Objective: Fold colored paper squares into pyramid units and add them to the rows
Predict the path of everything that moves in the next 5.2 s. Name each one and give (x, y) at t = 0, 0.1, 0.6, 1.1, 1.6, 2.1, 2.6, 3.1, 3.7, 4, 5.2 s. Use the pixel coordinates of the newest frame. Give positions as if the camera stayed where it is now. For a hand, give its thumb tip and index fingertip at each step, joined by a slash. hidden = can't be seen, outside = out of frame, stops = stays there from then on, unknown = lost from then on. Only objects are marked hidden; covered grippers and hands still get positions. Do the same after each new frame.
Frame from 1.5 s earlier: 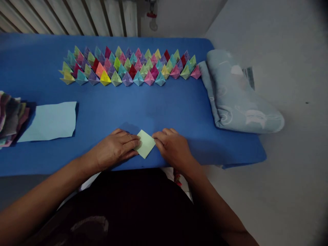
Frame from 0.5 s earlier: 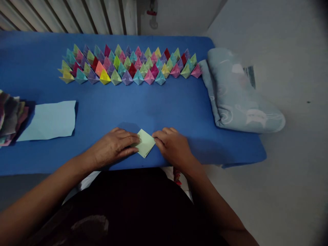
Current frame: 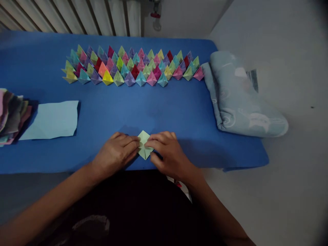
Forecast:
left hand: (139, 147)/(140, 146) (138, 148)/(140, 147) (133, 145)/(134, 146) (134, 142)/(132, 144) (135, 141)/(132, 143) (134, 144)/(148, 141) (125, 150)/(137, 145) (135, 148)/(138, 146) (134, 148)/(137, 143) (135, 144)/(136, 143) (136, 138)/(133, 140)
right hand: (152, 150)/(144, 145) (150, 150)/(144, 146) (153, 141)/(151, 143) (154, 139)/(154, 143) (154, 139)/(155, 144) (158, 139)/(156, 141) (158, 140)/(156, 142) (157, 146)/(144, 144) (144, 145)/(142, 146) (144, 143)/(144, 146) (144, 142)/(141, 142)

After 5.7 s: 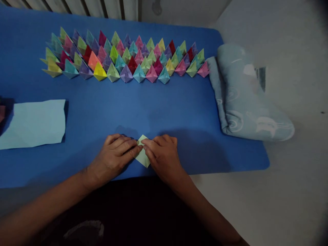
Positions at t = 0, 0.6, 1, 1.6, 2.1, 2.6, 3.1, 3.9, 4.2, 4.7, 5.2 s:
light green folded paper: (143, 150) (147, 151) (146, 152) (148, 144) (156, 144) (153, 144) (150, 142) (149, 149) (149, 147) (149, 143) (150, 142)
left hand: (133, 150)/(143, 147) (135, 154)/(144, 150) (143, 145)/(143, 146) (147, 146)/(136, 144) (154, 149)/(146, 150) (150, 150)/(150, 142) (149, 141)/(150, 139) (138, 152)/(144, 148) (138, 150)/(143, 148) (142, 142)/(139, 145) (141, 141)/(136, 144)
right hand: (146, 145)/(141, 144) (159, 140)/(155, 132) (166, 150)/(160, 145) (171, 151)/(166, 145) (156, 145)/(148, 141) (156, 145)/(153, 151) (153, 141)/(152, 140) (157, 156)/(151, 152) (160, 153)/(155, 152) (160, 146)/(159, 148) (161, 146)/(159, 147)

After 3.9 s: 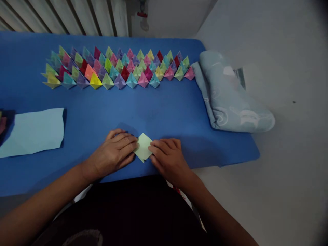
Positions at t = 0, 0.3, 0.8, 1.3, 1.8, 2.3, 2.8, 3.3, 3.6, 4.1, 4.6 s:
light green folded paper: (143, 148) (144, 145) (144, 142) (144, 141) (144, 142) (145, 141) (145, 141) (145, 142) (144, 140) (143, 141) (141, 142)
left hand: (134, 151)/(139, 147) (133, 149)/(138, 147) (136, 141)/(134, 145) (136, 141)/(132, 144) (136, 140)/(131, 144) (137, 142)/(139, 143) (136, 147)/(144, 142) (136, 148)/(146, 142) (136, 148)/(143, 143) (129, 155)/(139, 147) (122, 157)/(134, 148)
right hand: (152, 153)/(146, 150) (154, 150)/(150, 150) (154, 143)/(153, 146) (155, 144)/(153, 145) (155, 141)/(155, 146) (155, 142)/(155, 145) (156, 141)/(156, 146) (158, 141)/(155, 144) (148, 147)/(139, 140) (149, 146)/(140, 138) (152, 146)/(141, 135)

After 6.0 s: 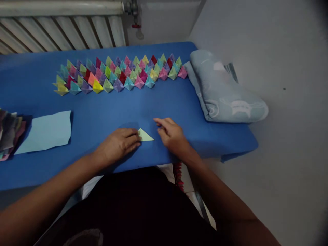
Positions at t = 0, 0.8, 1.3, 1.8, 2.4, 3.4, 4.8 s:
left hand: (139, 144)/(141, 140) (139, 139)/(136, 140) (140, 138)/(141, 138) (141, 137)/(142, 136) (142, 141)/(140, 137) (143, 138)/(140, 135) (144, 135)/(140, 136)
right hand: (158, 128)/(150, 121) (165, 132)/(158, 127) (163, 133)/(156, 129) (151, 136)/(146, 130) (152, 140)/(145, 132) (151, 137)/(143, 129) (151, 133)/(143, 128)

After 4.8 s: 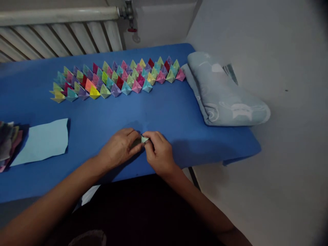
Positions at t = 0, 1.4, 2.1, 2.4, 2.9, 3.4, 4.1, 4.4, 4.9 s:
light green folded paper: (142, 140) (134, 135) (131, 136) (130, 137) (131, 130) (132, 129) (130, 136) stops
left hand: (142, 142)/(138, 143) (133, 135)/(133, 134) (131, 134)/(130, 133) (132, 136)/(129, 136) (133, 133)/(130, 137) (134, 132)/(130, 135) (129, 126)/(128, 127) (127, 128)/(126, 127) (131, 132)/(128, 129)
right hand: (149, 141)/(141, 136) (141, 134)/(141, 129) (138, 137)/(137, 129) (137, 138)/(134, 130) (133, 138)/(129, 135) (137, 136)/(130, 131) (136, 135)/(133, 130) (136, 136)/(133, 131) (136, 139)/(129, 134)

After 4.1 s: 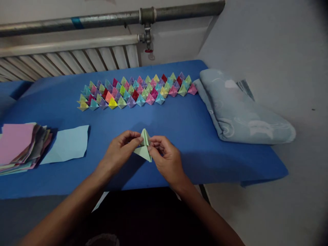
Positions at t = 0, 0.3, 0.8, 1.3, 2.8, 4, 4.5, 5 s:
left hand: (143, 137)/(142, 137) (142, 139)/(140, 137) (145, 143)/(142, 140) (144, 145)/(142, 142) (145, 146)/(139, 155) (144, 148)/(138, 156) (144, 148)/(135, 158) (144, 150)/(134, 158)
right hand: (149, 146)/(147, 141) (149, 147)/(147, 142) (150, 150)/(144, 144) (150, 150)/(144, 146) (149, 147)/(143, 146) (150, 148)/(144, 143) (149, 148)/(142, 146) (149, 148)/(142, 147)

